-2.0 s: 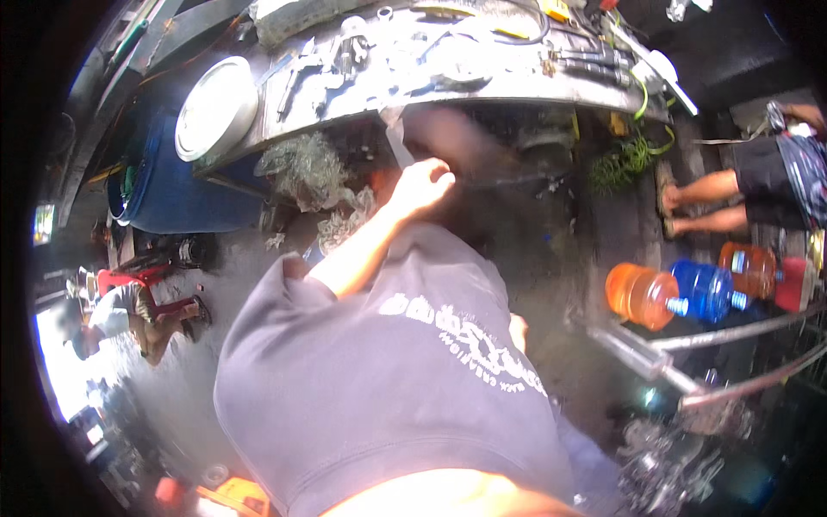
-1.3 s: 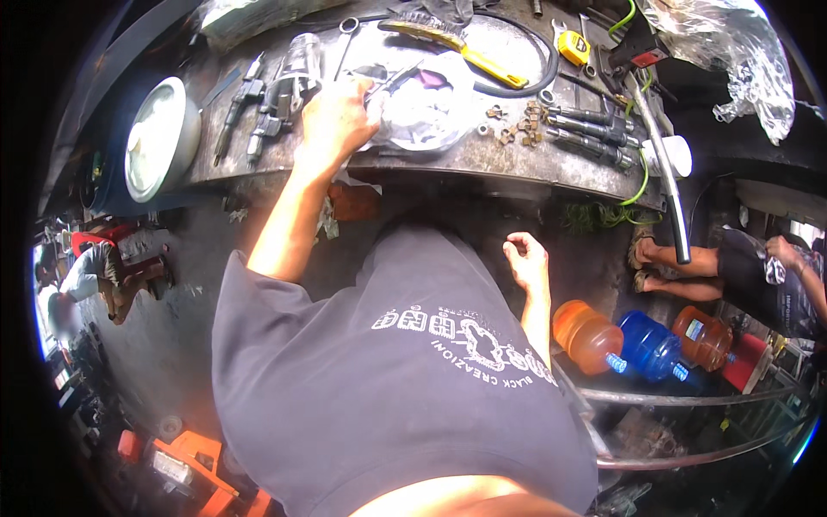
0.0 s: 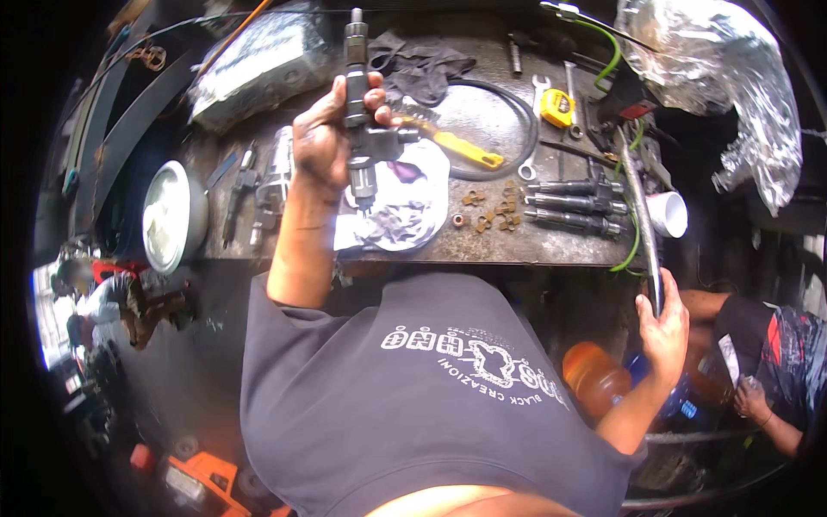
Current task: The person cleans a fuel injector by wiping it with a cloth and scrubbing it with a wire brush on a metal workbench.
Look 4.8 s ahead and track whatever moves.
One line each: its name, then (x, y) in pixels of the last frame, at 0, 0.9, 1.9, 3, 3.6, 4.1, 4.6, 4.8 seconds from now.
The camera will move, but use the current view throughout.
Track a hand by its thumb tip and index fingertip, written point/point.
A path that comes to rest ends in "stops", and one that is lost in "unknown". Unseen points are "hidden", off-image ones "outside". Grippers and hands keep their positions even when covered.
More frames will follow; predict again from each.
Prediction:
dark metal fuel injector: (359, 119) (488, 70) (412, 139) (377, 122) (387, 143) (378, 111) (402, 110) (378, 91)
yellow-handled wire brush: (437, 134) (437, 134) (437, 134) (473, 100) (476, 132) (488, 153) (512, 174) (516, 183)
left hand: (334, 79)/(375, 78) (513, 52)/(506, 68) (395, 108)/(425, 111) (396, 119)/(380, 108) (391, 157)/(382, 147) (403, 191)/(414, 178) (413, 212)/(441, 216) (399, 213)/(435, 216)
right hand: (646, 301)/(664, 272) (620, 308)/(632, 293) (678, 283)/(707, 259) (453, 131)/(454, 131) (460, 168)/(461, 160) (469, 193)/(469, 185) (490, 210)/(488, 204) (494, 216)/(492, 210)

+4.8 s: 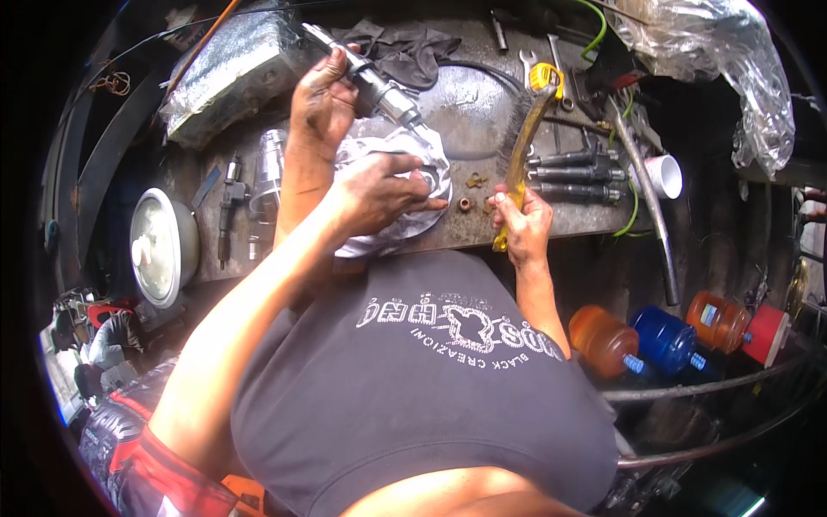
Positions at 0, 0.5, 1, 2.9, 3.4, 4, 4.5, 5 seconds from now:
dark metal fuel injector: (367, 80) (377, 100) (383, 103) (386, 174) (386, 180) (382, 177) (393, 155) (392, 160)
yellow-handled wire brush: (518, 160) (530, 173) (537, 188) (516, 148) (466, 166) (464, 161) (462, 111) (447, 103)
left hand: (403, 203)/(440, 202) (397, 194)/(418, 185) (385, 85)/(383, 80) (393, 152)/(401, 158) (392, 158)/(400, 162) (386, 155)/(390, 164) (399, 146)/(388, 131) (405, 131)/(408, 147)
right hand: (500, 195)/(496, 189) (513, 203)/(509, 196) (512, 219)/(515, 217) (480, 206)/(497, 192) (469, 210)/(486, 196) (470, 206)/(487, 194) (474, 150)/(485, 137) (501, 116)/(491, 107)

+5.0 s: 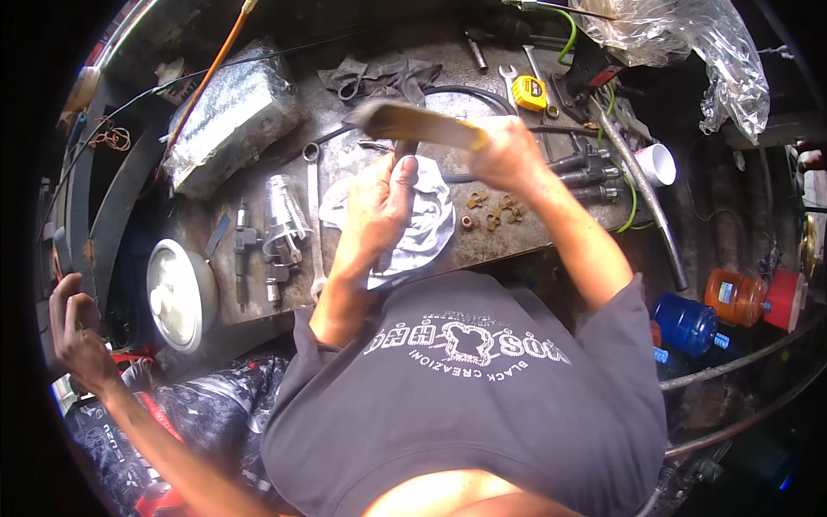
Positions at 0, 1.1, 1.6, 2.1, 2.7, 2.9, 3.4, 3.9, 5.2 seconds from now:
dark metal fuel injector: (393, 191) (376, 186) (387, 198) (400, 197) (390, 191) (385, 193) (387, 192) (398, 190) (380, 190)
yellow-handled wire brush: (437, 129) (465, 114) (498, 80) (473, 107) (496, 94) (477, 119) (485, 94) (469, 118) (466, 72)
left hand: (401, 162)/(407, 176) (389, 160)/(389, 157) (402, 154)/(399, 161) (410, 154)/(404, 169) (409, 159)/(405, 174) (409, 158)/(406, 175) (405, 161)/(403, 180) (415, 159)/(412, 176) (393, 166)/(397, 179)
right hand: (489, 134)/(479, 127) (498, 130)/(495, 124) (501, 120)/(504, 117) (482, 127)/(484, 126) (496, 120)/(495, 115) (504, 131)/(499, 125) (503, 125)/(501, 119) (475, 127)/(481, 126) (491, 116)/(485, 107)

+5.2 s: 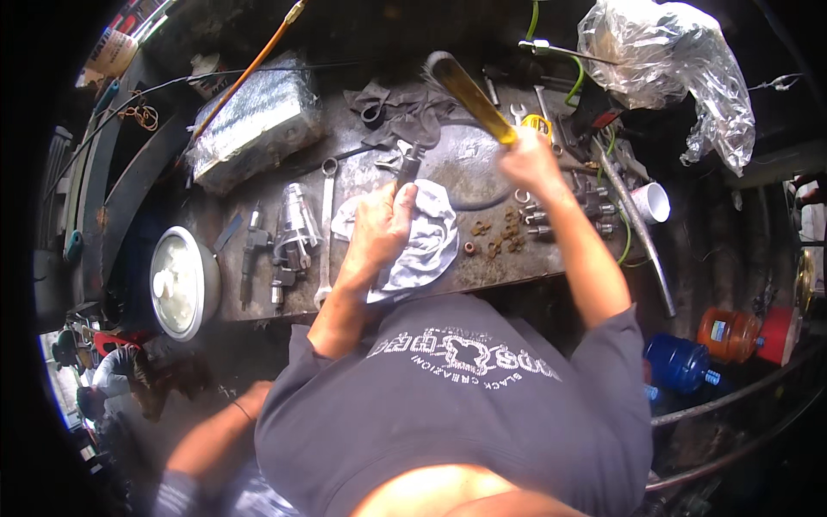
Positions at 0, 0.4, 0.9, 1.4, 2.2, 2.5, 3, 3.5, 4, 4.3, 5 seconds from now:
dark metal fuel injector: (393, 209) (388, 212) (397, 198) (392, 198) (389, 179) (393, 199) (387, 209) (393, 203) (393, 214) (384, 200) (389, 206)
yellow-handled wire brush: (481, 109) (462, 111) (461, 143) (480, 125) (474, 86) (485, 105) (405, 144) (469, 128) (475, 113) (501, 144) (476, 124)
left hand: (407, 189)/(409, 202) (406, 186)/(405, 203) (411, 179)/(409, 198) (411, 178)/(408, 193) (414, 152)/(410, 177) (419, 171)/(415, 193) (406, 177)/(409, 197) (408, 181)/(409, 205) (408, 182)/(408, 208) (395, 173)/(404, 203) (407, 174)/(412, 197)
right hand: (499, 151)/(495, 142) (479, 157)/(475, 150) (491, 165)/(484, 155) (509, 154)/(504, 146) (492, 134)/(485, 130) (512, 135)/(503, 128) (469, 147)/(458, 143) (508, 152)/(504, 144) (515, 135)/(508, 131) (523, 149)/(520, 146) (516, 148)/(511, 139)

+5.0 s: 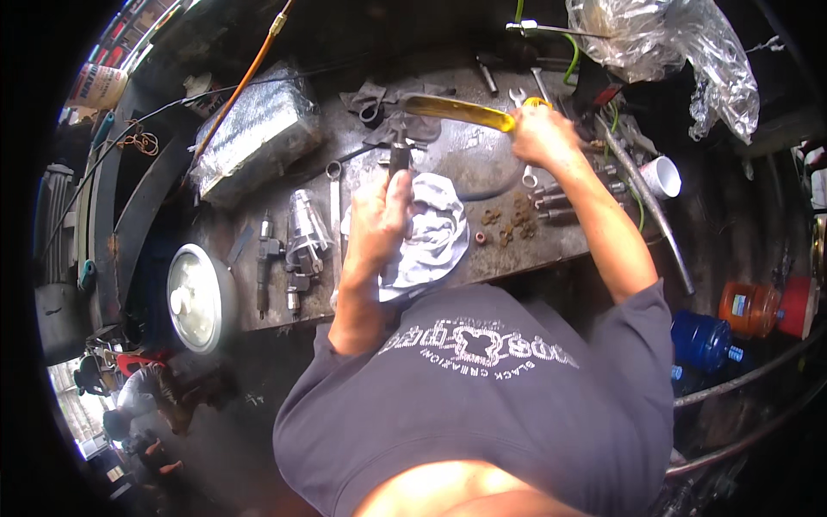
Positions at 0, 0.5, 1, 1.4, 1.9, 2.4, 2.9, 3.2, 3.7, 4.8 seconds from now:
dark metal fuel injector: (394, 204) (399, 203) (403, 204) (407, 205) (396, 202) (405, 206) (391, 195) (387, 168) (401, 161) (401, 201)
yellow-handled wire brush: (476, 114) (476, 94) (456, 138) (467, 139) (493, 101) (434, 137) (497, 119) (485, 117) (502, 163) (416, 121)
left hand: (409, 170)/(417, 193) (416, 170)/(416, 196) (413, 164)/(419, 186) (423, 172)/(422, 188) (411, 173)/(415, 195) (422, 174)/(424, 194) (414, 170)/(411, 181) (378, 132)/(396, 148) (371, 133)/(401, 145) (404, 160)/(408, 179)
right hand: (519, 134)/(513, 125) (513, 131)/(503, 125) (500, 142)/(486, 136) (501, 149)/(490, 139) (515, 125)/(507, 117) (484, 132)/(473, 131) (527, 142)/(524, 137) (459, 172)/(469, 171) (449, 226)/(456, 217) (458, 144)/(457, 140)

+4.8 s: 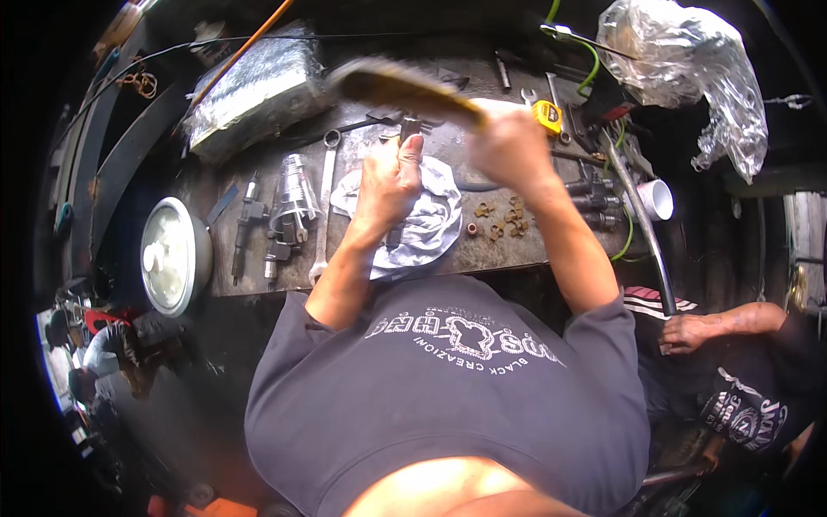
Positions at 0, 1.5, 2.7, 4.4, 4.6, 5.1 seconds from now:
dark metal fuel injector: (402, 178) (398, 174) (386, 177) (385, 169) (378, 171) (388, 180)
yellow-handled wire brush: (433, 101) (441, 104) (463, 132) (429, 112) (497, 100) (441, 125)
left hand: (414, 138)/(412, 158) (428, 145)/(415, 151) (416, 140)/(407, 152) (415, 140)/(404, 143) (408, 142)/(400, 145) (423, 149)/(416, 151)
right hand: (471, 131)/(471, 128) (477, 138)/(472, 132) (493, 149)/(490, 141) (483, 141)/(482, 142) (508, 132)/(506, 128) (487, 128)/(484, 124)

